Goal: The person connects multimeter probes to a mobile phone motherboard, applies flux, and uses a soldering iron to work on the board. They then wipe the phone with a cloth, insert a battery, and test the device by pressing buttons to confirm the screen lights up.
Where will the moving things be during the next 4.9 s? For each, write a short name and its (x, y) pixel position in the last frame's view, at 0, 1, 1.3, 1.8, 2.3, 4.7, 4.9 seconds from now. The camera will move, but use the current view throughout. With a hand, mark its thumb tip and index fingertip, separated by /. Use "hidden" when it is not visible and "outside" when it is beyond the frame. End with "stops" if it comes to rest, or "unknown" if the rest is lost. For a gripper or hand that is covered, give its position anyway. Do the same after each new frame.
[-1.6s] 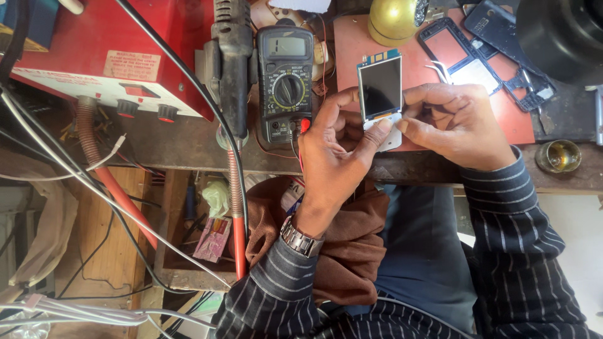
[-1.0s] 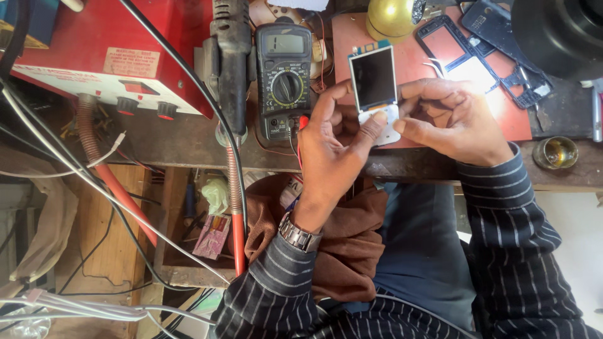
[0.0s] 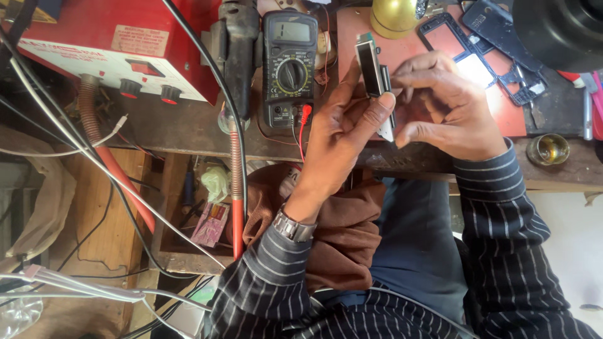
phone circuit board with screen and white keypad: (374, 87) (384, 99) (385, 98) (385, 100) (385, 100) (426, 97) (415, 101)
black phone battery: (385, 83) (402, 91) (399, 94) (394, 100) (393, 101) hidden (433, 94)
left hand: (386, 105)/(366, 60) (371, 93)/(400, 86) (373, 95)/(400, 88) (372, 101)/(398, 92) (370, 101)/(396, 92) (405, 120)/(402, 81) (402, 136)/(397, 88)
right hand: (397, 141)/(397, 85) (407, 128)/(416, 73) (401, 133)/(409, 80) (399, 137)/(399, 88) (400, 141)/(396, 82) (425, 124)/(435, 70) (432, 132)/(436, 69)

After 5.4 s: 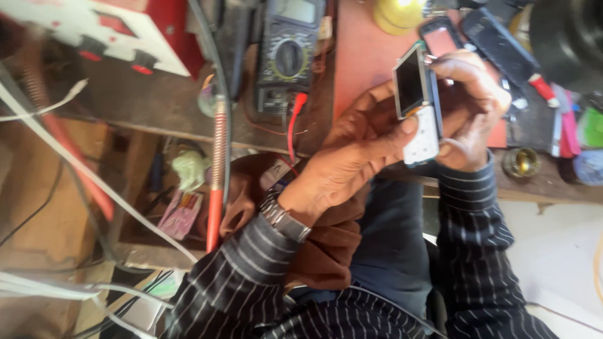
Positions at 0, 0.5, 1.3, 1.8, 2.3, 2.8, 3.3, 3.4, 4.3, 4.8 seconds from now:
phone circuit board with screen and white keypad: (416, 104) (417, 105) (381, 76) (378, 77) (380, 79) (380, 85) stops
left hand: (407, 127)/(410, 88) (410, 126)/(406, 72) (387, 99)/(347, 40) (383, 103)/(351, 44) (382, 103)/(354, 42) (376, 111)/(353, 34) (382, 102)/(360, 30) stops
right hand: (437, 149)/(434, 71) (441, 151)/(432, 76) (405, 108)/(405, 78) (397, 107)/(395, 83) (397, 108)/(398, 87) (399, 116)/(398, 93) (395, 117)/(395, 95) stops

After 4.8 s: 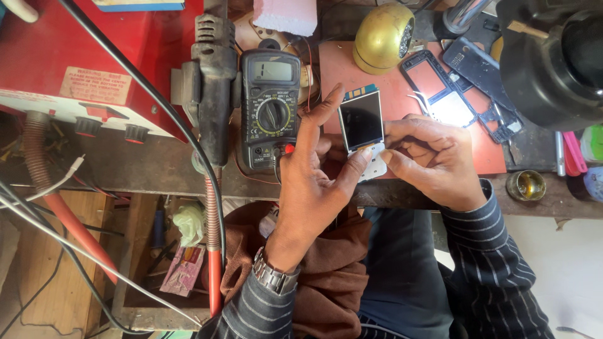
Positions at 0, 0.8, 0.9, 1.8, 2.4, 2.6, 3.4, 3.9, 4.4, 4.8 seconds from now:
left hand: (368, 151)/(335, 88) (367, 151)/(335, 89) (368, 151)/(336, 87) (369, 153)/(336, 91) (369, 154)/(336, 92) (366, 157)/(337, 99) (366, 157)/(326, 84) (366, 155)/(322, 91) (364, 157)/(325, 95) (367, 155)/(324, 96)
right hand: (387, 156)/(384, 138) (387, 156)/(385, 140) (387, 156)/(385, 139) (387, 156)/(383, 139) (390, 152)/(387, 131) (390, 152)/(385, 133) (390, 150)/(386, 131) (385, 147)/(383, 127) (387, 143)/(385, 120) (420, 110)/(407, 90)

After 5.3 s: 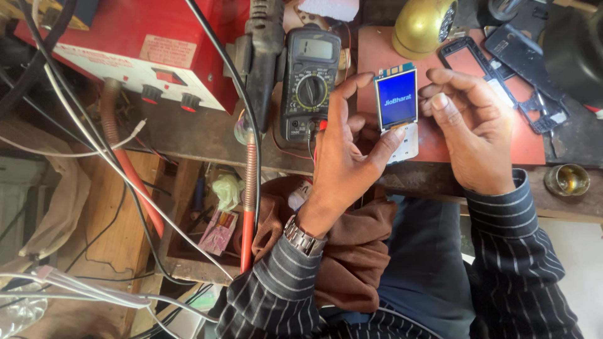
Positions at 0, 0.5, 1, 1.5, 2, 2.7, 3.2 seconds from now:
left hand: (398, 131)/(362, 75) (399, 131)/(367, 76) (401, 131)/(370, 77) stops
right hand: (437, 101)/(435, 77) (435, 105)/(433, 81) (432, 109)/(426, 83) (430, 111)/(424, 84) (429, 110)/(422, 86) (428, 110)/(421, 87) (438, 113)/(443, 82)

